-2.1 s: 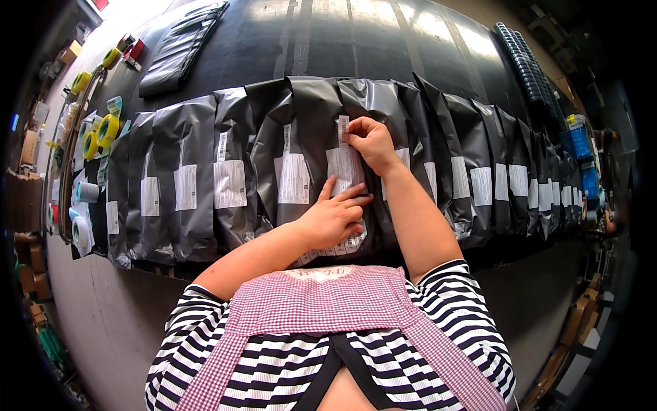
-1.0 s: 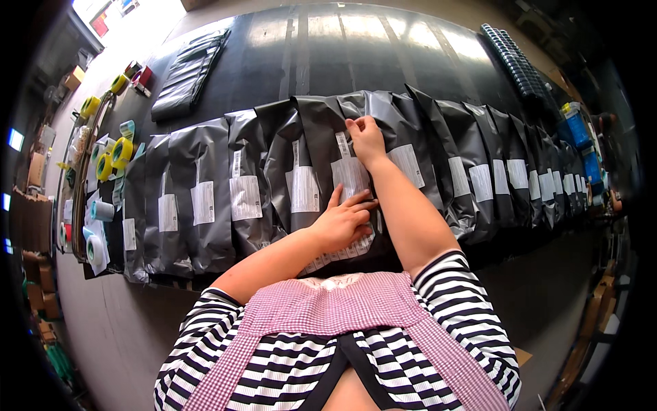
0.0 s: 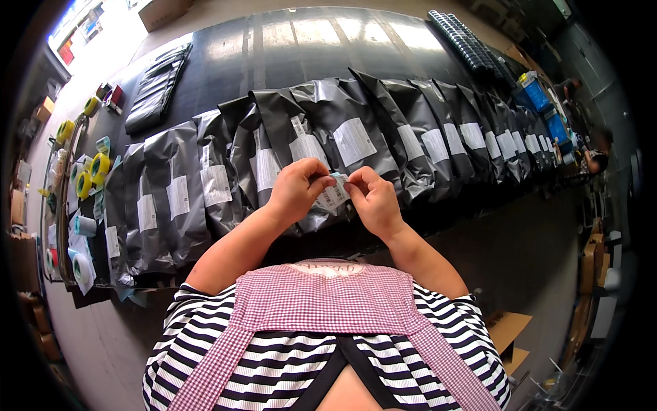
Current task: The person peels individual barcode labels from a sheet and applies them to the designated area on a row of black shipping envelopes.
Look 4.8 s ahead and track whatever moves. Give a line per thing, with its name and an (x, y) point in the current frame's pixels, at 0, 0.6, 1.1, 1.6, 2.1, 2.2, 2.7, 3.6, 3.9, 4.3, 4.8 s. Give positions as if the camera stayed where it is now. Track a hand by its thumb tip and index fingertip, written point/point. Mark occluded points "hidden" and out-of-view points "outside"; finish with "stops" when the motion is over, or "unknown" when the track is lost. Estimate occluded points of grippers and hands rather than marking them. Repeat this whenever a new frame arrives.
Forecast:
barcode label sheet with blue backing: (324, 199) (312, 190) (313, 199) (312, 198) (313, 199) (313, 199) (312, 196) (307, 190) (309, 184) (330, 187) (352, 184)
small white barcode label: (342, 183) (360, 95) (363, 98) (362, 101) (361, 104) stops
small white barcode label: hidden hidden hidden hidden hidden hidden hidden hidden hidden (379, 161) (398, 164)
left hand: (334, 182)/(325, 178) (376, 174)/(367, 167) (374, 185)/(365, 179) (370, 185)/(361, 181) (368, 186)/(361, 181) (367, 186)/(360, 181) (367, 185)/(360, 180) (356, 172)/(349, 168) (357, 167)/(350, 167) (375, 162)/(356, 166) (383, 170)/(381, 163)
right hand: (347, 189)/(350, 182) (345, 106)/(341, 108) (340, 120)/(339, 120) (331, 123)/(330, 123) (326, 129)/(332, 119) (322, 123)/(333, 114) (328, 94)/(323, 96) (321, 118)/(329, 103) (330, 102)/(333, 99) (374, 177)/(374, 169) (400, 172)/(402, 166)

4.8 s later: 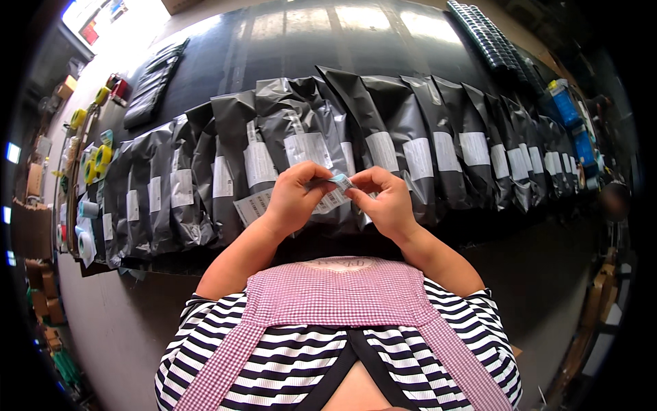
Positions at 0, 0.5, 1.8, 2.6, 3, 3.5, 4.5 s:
barcode label sheet with blue backing: (287, 202) (285, 201) hidden (288, 216) (282, 208) (324, 203) (326, 181)
small white barcode label: (344, 184) (399, 164) (338, 123) (338, 130) (335, 118) stops
small white barcode label: hidden hidden hidden hidden hidden (365, 174) (385, 100)
left hand: (329, 188)/(327, 180) (345, 192)/(332, 186) unknown
right hand: (347, 192)/(352, 185) (396, 161)/(398, 160) (337, 132)/(340, 126) (333, 120)/(349, 97) (345, 145)/(345, 138) (363, 190)/(366, 177) (380, 104)/(381, 102)

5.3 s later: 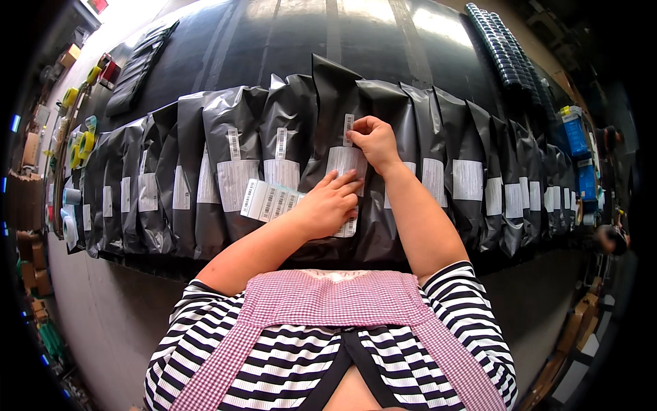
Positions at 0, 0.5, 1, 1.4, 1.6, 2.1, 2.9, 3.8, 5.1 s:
barcode label sheet with blue backing: (294, 207) (294, 208) (289, 205) (302, 203) (325, 214) (329, 212) (342, 202) (342, 201) (388, 191)
small white barcode label: hidden hidden hidden (363, 197) (370, 200) (388, 203) (401, 147) stops
left hand: (354, 214)/(348, 204) (353, 214)/(347, 205) (350, 209)/(340, 203) (356, 195)/(338, 187) (359, 200)/(353, 189) (376, 203)/(359, 194) (395, 226)/(393, 217) (396, 227)/(393, 215) (434, 215)/(430, 203)
right hand: (347, 133)/(350, 129) (343, 141)/(353, 125) (358, 112)/(367, 113) (355, 209)/(360, 196) (368, 211)/(371, 196) (378, 210)/(383, 205) (399, 151)/(400, 147) (394, 125)/(411, 121) (445, 151)/(446, 145)

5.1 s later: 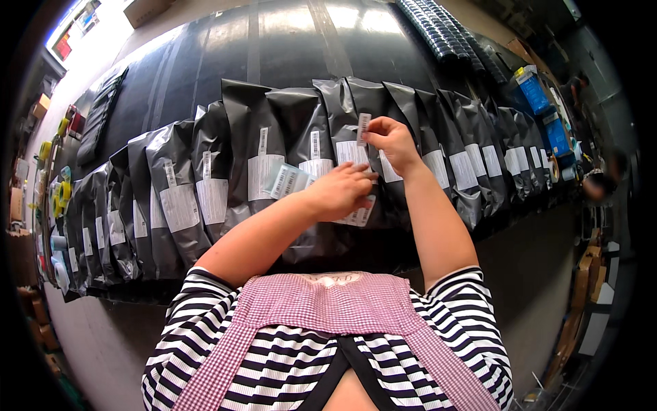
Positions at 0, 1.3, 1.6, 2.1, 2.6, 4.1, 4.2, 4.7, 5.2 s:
barcode label sheet with blue backing: (311, 189) (301, 206) (299, 204) (342, 197) (352, 199) (358, 205) (358, 205) (358, 204) (389, 199)
small white barcode label: (363, 128) (344, 133) (343, 135) (351, 131) stops
small white barcode label: hidden hidden hidden (373, 180) (403, 141) (382, 135) (382, 135) (386, 135) (390, 131)
left hand: (364, 203)/(358, 193) (354, 214)/(347, 206) (355, 213)/(347, 206) (368, 180)/(353, 174) (379, 167)/(364, 167) (413, 199)/(407, 193) (413, 198)/(407, 192) (410, 199)/(403, 193) (409, 174)/(397, 170)
right hand: (363, 137)/(363, 132) (344, 139)/(355, 121) (343, 116)/(358, 108) (373, 194)/(377, 183) (404, 149)/(404, 148) (388, 143)/(387, 120) (388, 143)/(387, 119) (383, 119)/(392, 97) (413, 180)/(412, 170)

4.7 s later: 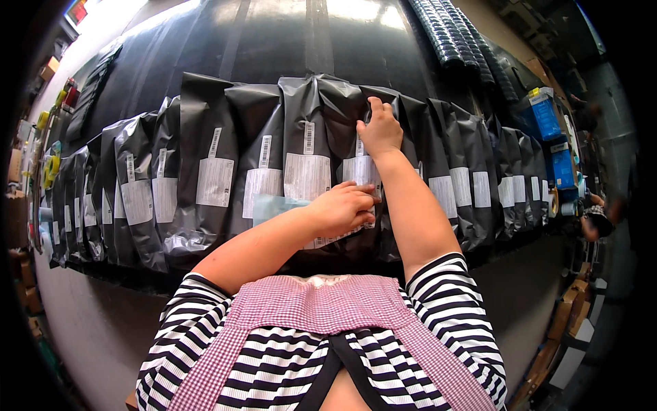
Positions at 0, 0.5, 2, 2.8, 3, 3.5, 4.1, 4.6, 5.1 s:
barcode label sheet with blue backing: (311, 219) (336, 224) (355, 210) (354, 206) (355, 207) (379, 211) (400, 214) (391, 221) (392, 221)
small white barcode label: hidden (371, 190) (393, 153) (391, 154) (401, 156) stops
small white barcode label: hidden hidden hidden hidden hidden (433, 226) (445, 171) (424, 159) (423, 159)
left hand: (370, 221)/(365, 212) (367, 197)/(353, 190) (411, 236)/(406, 224) (408, 234)/(404, 226) (414, 221)/(408, 213) (422, 226)/(419, 216) (445, 230)/(440, 218) (439, 228)/(433, 221) (438, 230)/(432, 222)
right hand: (359, 123)/(372, 100) (369, 205)/(371, 193) (396, 159)/(396, 155) (390, 135)/(404, 122) (421, 164)/(422, 156) (427, 236)/(432, 224) (446, 174)/(446, 169) (426, 162)/(424, 158) (421, 166)/(430, 142)

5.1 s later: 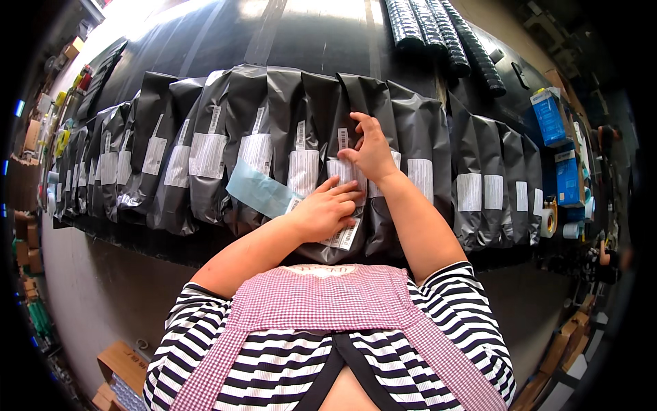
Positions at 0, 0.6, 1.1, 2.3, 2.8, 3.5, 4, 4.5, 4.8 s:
barcode label sheet with blue backing: (293, 204) (288, 201) (326, 200) (325, 195) (326, 196) (339, 195) (351, 191) stops
small white barcode label: hidden (358, 194) (389, 194) (377, 136) stops
small white barcode label: hidden hidden hidden hidden hidden (436, 170) (415, 144) (411, 145) (409, 144)
left hand: (352, 223)/(347, 214) (352, 191)/(334, 187) (372, 189)/(359, 183) (391, 216)/(387, 205) (390, 205)/(384, 197) (403, 189)/(391, 184) (409, 218)/(405, 209) stops
right hand: (342, 150)/(351, 123) (356, 199)/(357, 186) (392, 191)/(393, 190) (374, 142)/(378, 127) (393, 138)/(397, 136) (433, 173)/(432, 170) (416, 148)/(417, 141) (411, 143)/(421, 123) (411, 128)/(426, 119)

